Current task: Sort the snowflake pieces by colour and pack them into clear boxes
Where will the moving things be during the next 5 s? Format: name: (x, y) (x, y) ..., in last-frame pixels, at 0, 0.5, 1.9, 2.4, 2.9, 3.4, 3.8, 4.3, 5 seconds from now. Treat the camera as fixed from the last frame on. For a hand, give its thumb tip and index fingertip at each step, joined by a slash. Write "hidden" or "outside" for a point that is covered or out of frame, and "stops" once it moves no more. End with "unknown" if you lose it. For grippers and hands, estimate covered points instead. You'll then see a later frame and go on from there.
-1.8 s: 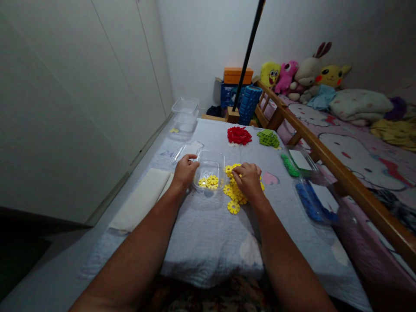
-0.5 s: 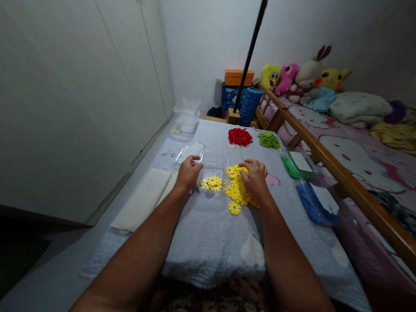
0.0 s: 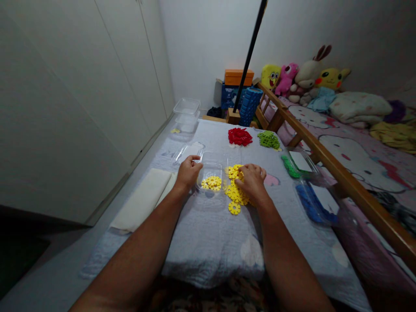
yellow snowflake piece: hidden hidden hidden hidden (228, 174) (224, 166) (213, 175) (210, 173) (210, 173)
right hand: (238, 179)/(238, 172) (237, 175)/(239, 169) (232, 175)/(229, 171) (232, 174)/(229, 174) (230, 175)/(229, 175) (231, 167)/(227, 166) (219, 175)/(215, 176) (236, 171)/(231, 169) (236, 170)/(233, 170)

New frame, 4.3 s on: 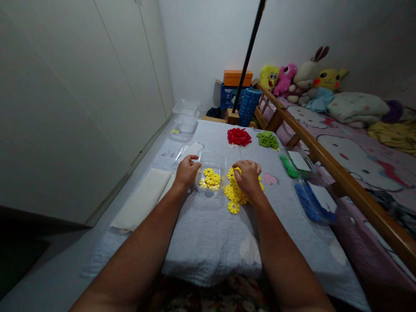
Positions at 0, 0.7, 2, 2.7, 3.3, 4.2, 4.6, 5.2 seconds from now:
yellow snowflake piece: hidden hidden hidden hidden (233, 172) (216, 178) hidden hidden
right hand: (235, 170)/(230, 169) (235, 170)/(232, 170) (225, 169)/(222, 167) (228, 193)/(228, 186) (233, 172)/(233, 174) (219, 178)/(217, 180) (238, 169)/(233, 168) (235, 178)/(234, 176)

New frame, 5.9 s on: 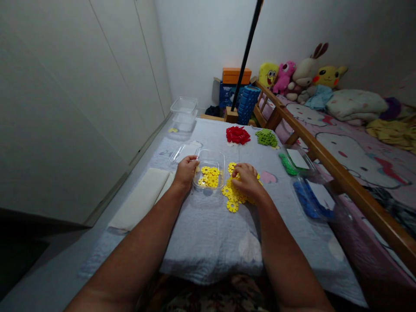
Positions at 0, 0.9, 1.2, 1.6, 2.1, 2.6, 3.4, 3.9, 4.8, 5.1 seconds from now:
yellow snowflake piece: (233, 178) (212, 176) (212, 176) hidden hidden hidden hidden hidden hidden hidden
yellow snowflake piece: hidden hidden hidden hidden (240, 174) (221, 166) hidden hidden hidden hidden
yellow snowflake piece: hidden hidden hidden hidden hidden hidden hidden (233, 166) (214, 169) (214, 169)
right hand: (235, 180)/(232, 178) (217, 176)/(215, 176) (218, 174)/(215, 175) (244, 171)/(242, 169) (242, 174)/(240, 173) (228, 167)/(227, 168) (239, 165)/(234, 163) (235, 166)/(233, 164) (217, 164)/(214, 165) (234, 158)/(230, 156)

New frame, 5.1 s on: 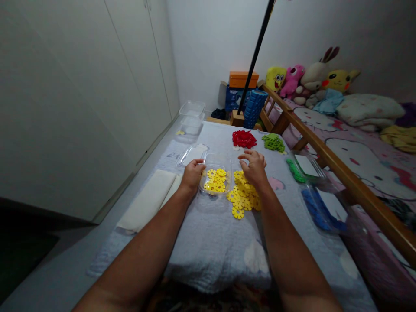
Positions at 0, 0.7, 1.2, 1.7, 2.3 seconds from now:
yellow snowflake piece: hidden (243, 176) (220, 170) (211, 173) (212, 175)
right hand: (241, 163)/(236, 160) (246, 178)/(243, 176) (224, 169)/(222, 170) (216, 170)/(213, 170) (258, 178)/(254, 174)

